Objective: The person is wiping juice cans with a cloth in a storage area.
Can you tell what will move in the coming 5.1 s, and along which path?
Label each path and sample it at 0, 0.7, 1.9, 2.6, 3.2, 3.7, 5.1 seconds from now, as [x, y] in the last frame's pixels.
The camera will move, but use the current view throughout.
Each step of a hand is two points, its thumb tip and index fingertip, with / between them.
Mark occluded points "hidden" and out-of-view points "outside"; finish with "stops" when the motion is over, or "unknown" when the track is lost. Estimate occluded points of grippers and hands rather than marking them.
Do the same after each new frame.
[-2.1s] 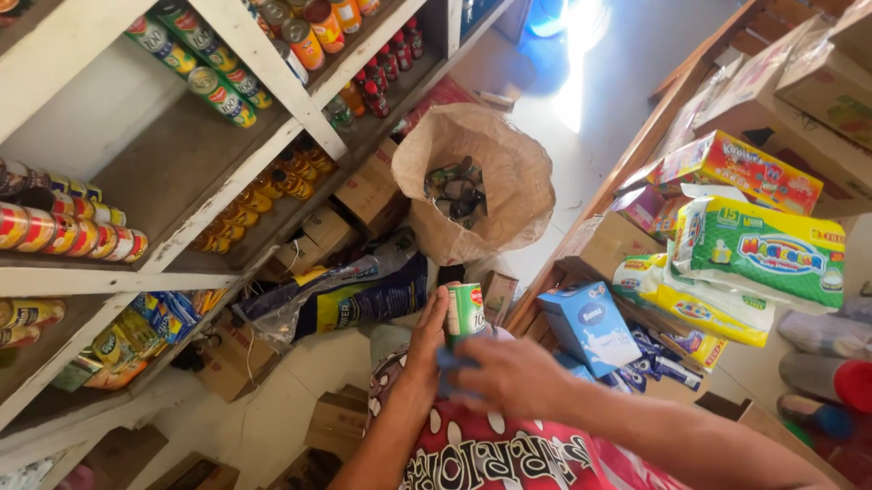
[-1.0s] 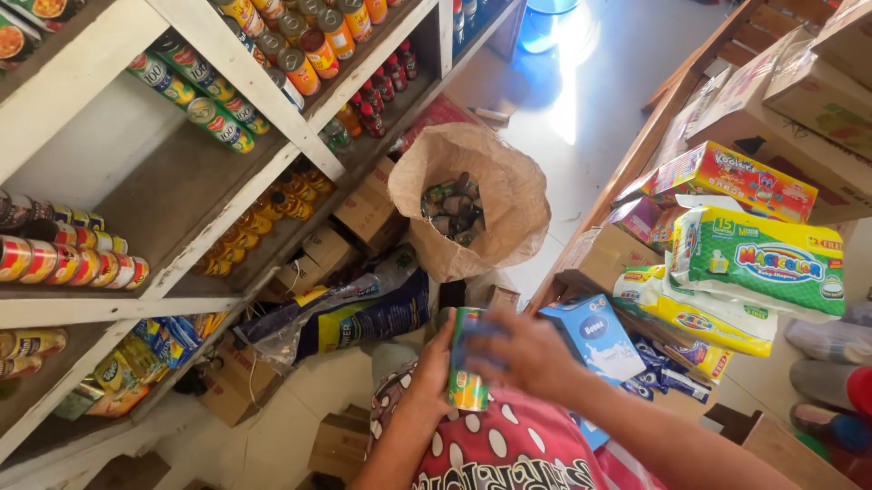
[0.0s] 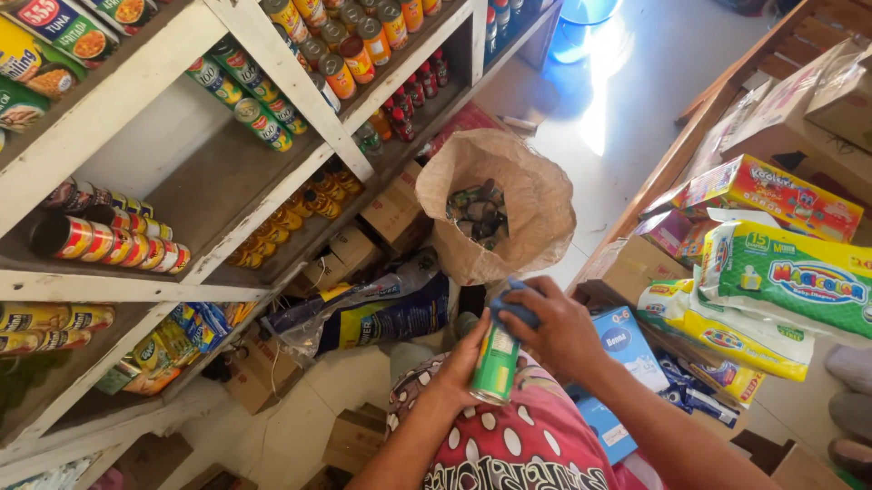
green Del Monte juice can: [497, 358] [486, 345] [492, 357] [490, 354] [486, 338] [493, 335] [497, 343]
blue cloth: [515, 309] [479, 381] [516, 288] [483, 346] [474, 375] [546, 321] [540, 314]
left hand: [483, 310]/[517, 326] [472, 315]/[480, 304] [473, 314]/[490, 326] [468, 316]/[481, 312] [450, 311]/[489, 324] [514, 355]/[499, 302] [522, 368]/[509, 306]
right hand: [501, 325]/[505, 308] [478, 392]/[477, 377] [506, 311]/[506, 295] [484, 368]/[494, 357] [478, 391]/[483, 376] [535, 335]/[532, 319] [528, 316]/[531, 291]

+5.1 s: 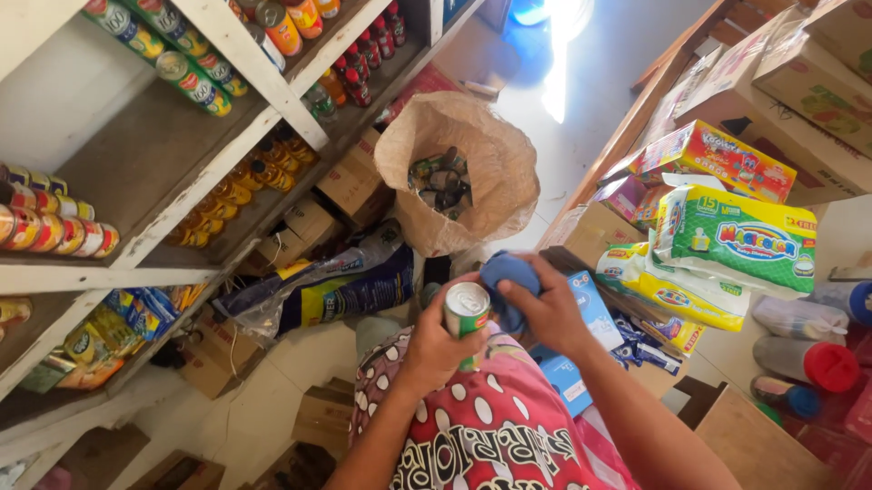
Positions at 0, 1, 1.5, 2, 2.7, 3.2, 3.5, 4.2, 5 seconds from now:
blue cloth: [508, 286] [494, 307] [486, 313] [490, 306] [481, 304] [487, 310] stops
left hand: [492, 341]/[477, 280] [478, 335]/[471, 279] stops
right hand: [497, 289]/[499, 264] [488, 321]/[481, 299] [483, 326]/[472, 302] [489, 322]/[474, 302] [482, 327]/[473, 305] [485, 326]/[480, 305] [483, 322]/[479, 298] [481, 328]/[472, 307] [487, 321]/[482, 300]

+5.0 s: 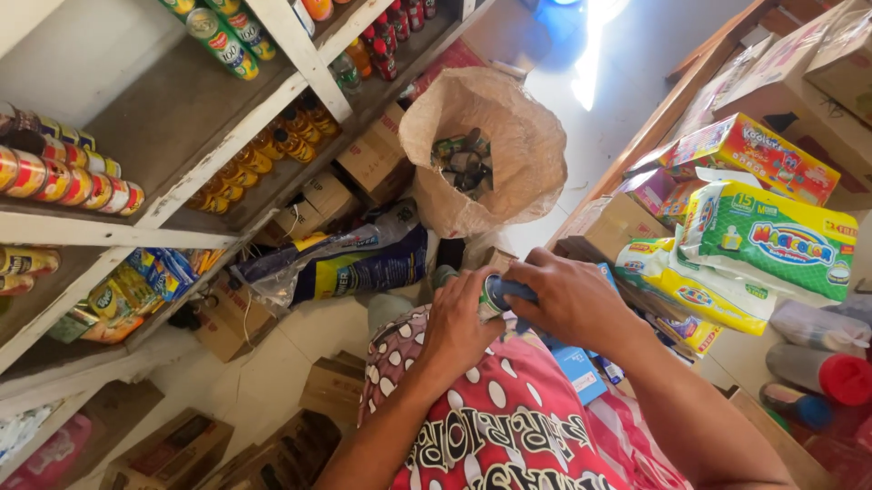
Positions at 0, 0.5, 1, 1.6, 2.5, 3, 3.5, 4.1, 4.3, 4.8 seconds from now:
green Del Monte juice can: [492, 301] [486, 305] [451, 283] [444, 278] [429, 269] [434, 280] [430, 277] stops
blue cloth: [514, 294] [505, 311] [528, 298] [483, 298] [500, 297] [504, 275] [483, 282] [484, 283] [482, 326] [504, 313]
left hand: [499, 324]/[497, 269] [497, 328]/[494, 275] [433, 261]/[442, 251] [417, 255]/[432, 260] [410, 254]/[417, 252] [412, 256]/[425, 256] [406, 256]/[420, 260] [404, 252]/[414, 256] [404, 252]/[406, 253] [481, 302]/[485, 275]
right hand: [511, 307]/[507, 286] [500, 317]/[493, 298] [520, 295]/[526, 274] [476, 316]/[471, 288] [492, 288]/[501, 276] [501, 262]/[503, 239] [476, 304]/[471, 275] [474, 299]/[472, 271] [470, 322]/[470, 298] [486, 289]/[488, 274]

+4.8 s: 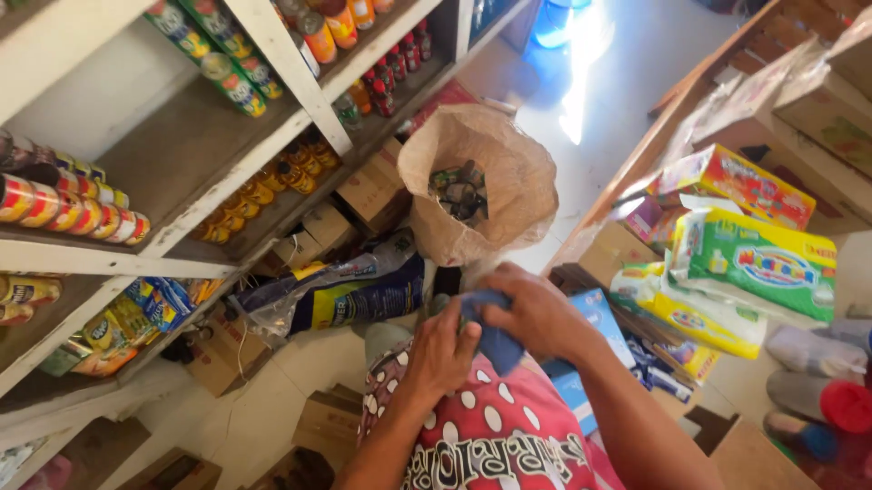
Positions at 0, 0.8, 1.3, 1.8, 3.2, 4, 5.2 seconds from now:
green Del Monte juice can: [417, 295] [417, 298] [392, 318] [401, 278] outside outside hidden
blue cloth: [493, 331] [453, 334] [463, 350] [470, 341] [502, 318] [504, 320] hidden
left hand: [471, 320]/[476, 294] [399, 278]/[438, 288] [355, 290]/[400, 256] [452, 292]/[428, 269] [215, 76]/[181, 49] [223, 69]/[196, 67] unknown
right hand: [475, 308]/[477, 293] [451, 358]/[446, 331] [465, 365]/[465, 334] [460, 335]/[466, 296] [496, 308]/[501, 296] [497, 307]/[504, 297] [451, 211]/[450, 198]

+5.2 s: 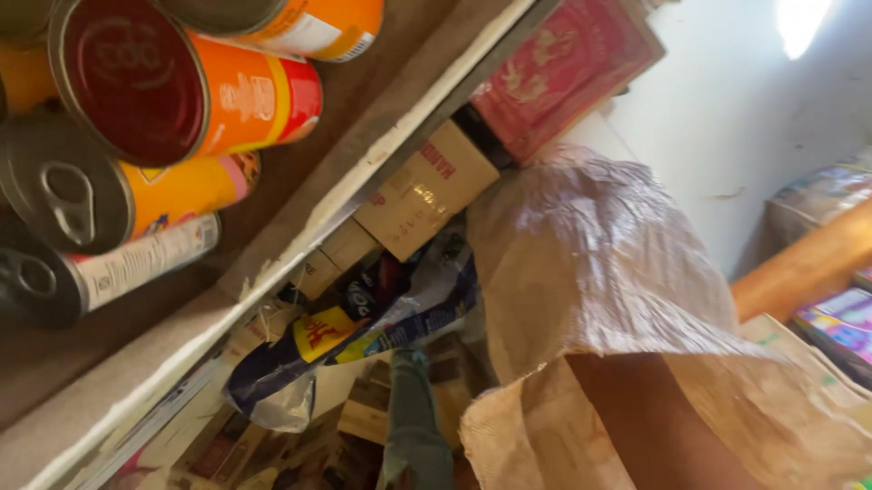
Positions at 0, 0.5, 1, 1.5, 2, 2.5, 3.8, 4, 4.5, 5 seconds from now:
blue cloth: hidden hidden hidden [489, 316] [413, 366] [350, 339] [348, 305] [363, 358] stops
green Del Monte juice can: hidden hidden hidden [471, 278] [364, 332] [332, 297] [352, 315] [326, 308] [326, 309] [321, 320]
right hand: [484, 263]/[488, 250] [483, 243]/[488, 222] [475, 234]/[482, 209] [477, 307]/[484, 302] [391, 370]/[391, 315] [337, 350]/[333, 318] [330, 309]/[326, 282] [346, 350]/[341, 324] [362, 361]/[351, 336] [357, 353]/[350, 328]

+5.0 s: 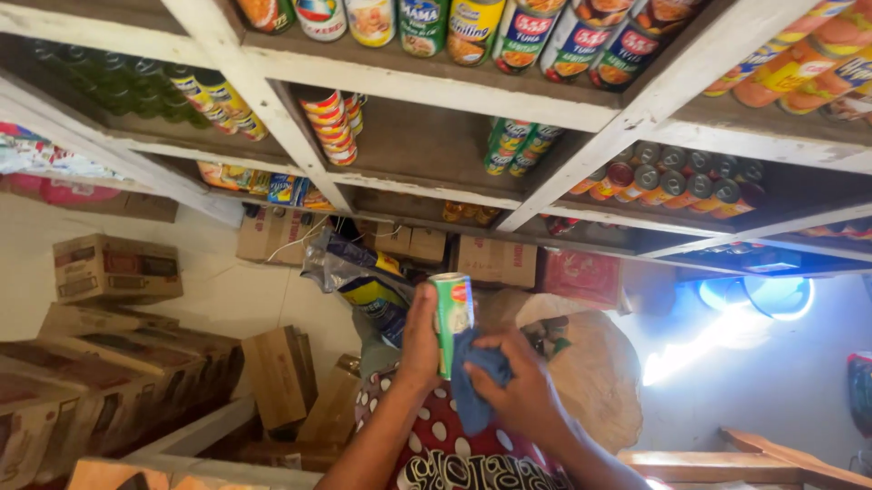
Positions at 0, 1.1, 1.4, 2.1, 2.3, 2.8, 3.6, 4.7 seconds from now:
blue cloth: [477, 380] [457, 385] [469, 371] [463, 366] [461, 383] [457, 397] [460, 418] [462, 367]
green Del Monte juice can: [454, 324] [446, 338] [459, 350] [442, 361] [441, 367] [437, 353] [443, 362] [434, 348]
left hand: [427, 294]/[448, 299] [438, 300]/[455, 313] [454, 307]/[468, 322] [430, 314]/[458, 333] [430, 322]/[460, 340] [420, 314]/[445, 334] [430, 321]/[445, 333] [420, 314]/[437, 326]
right hand: [471, 370]/[479, 348] [449, 376]/[444, 354] [465, 371]/[458, 349] [452, 376]/[449, 349] [450, 389]/[445, 362] [447, 400]/[441, 385] [448, 422]/[444, 407] [447, 364]/[454, 331]

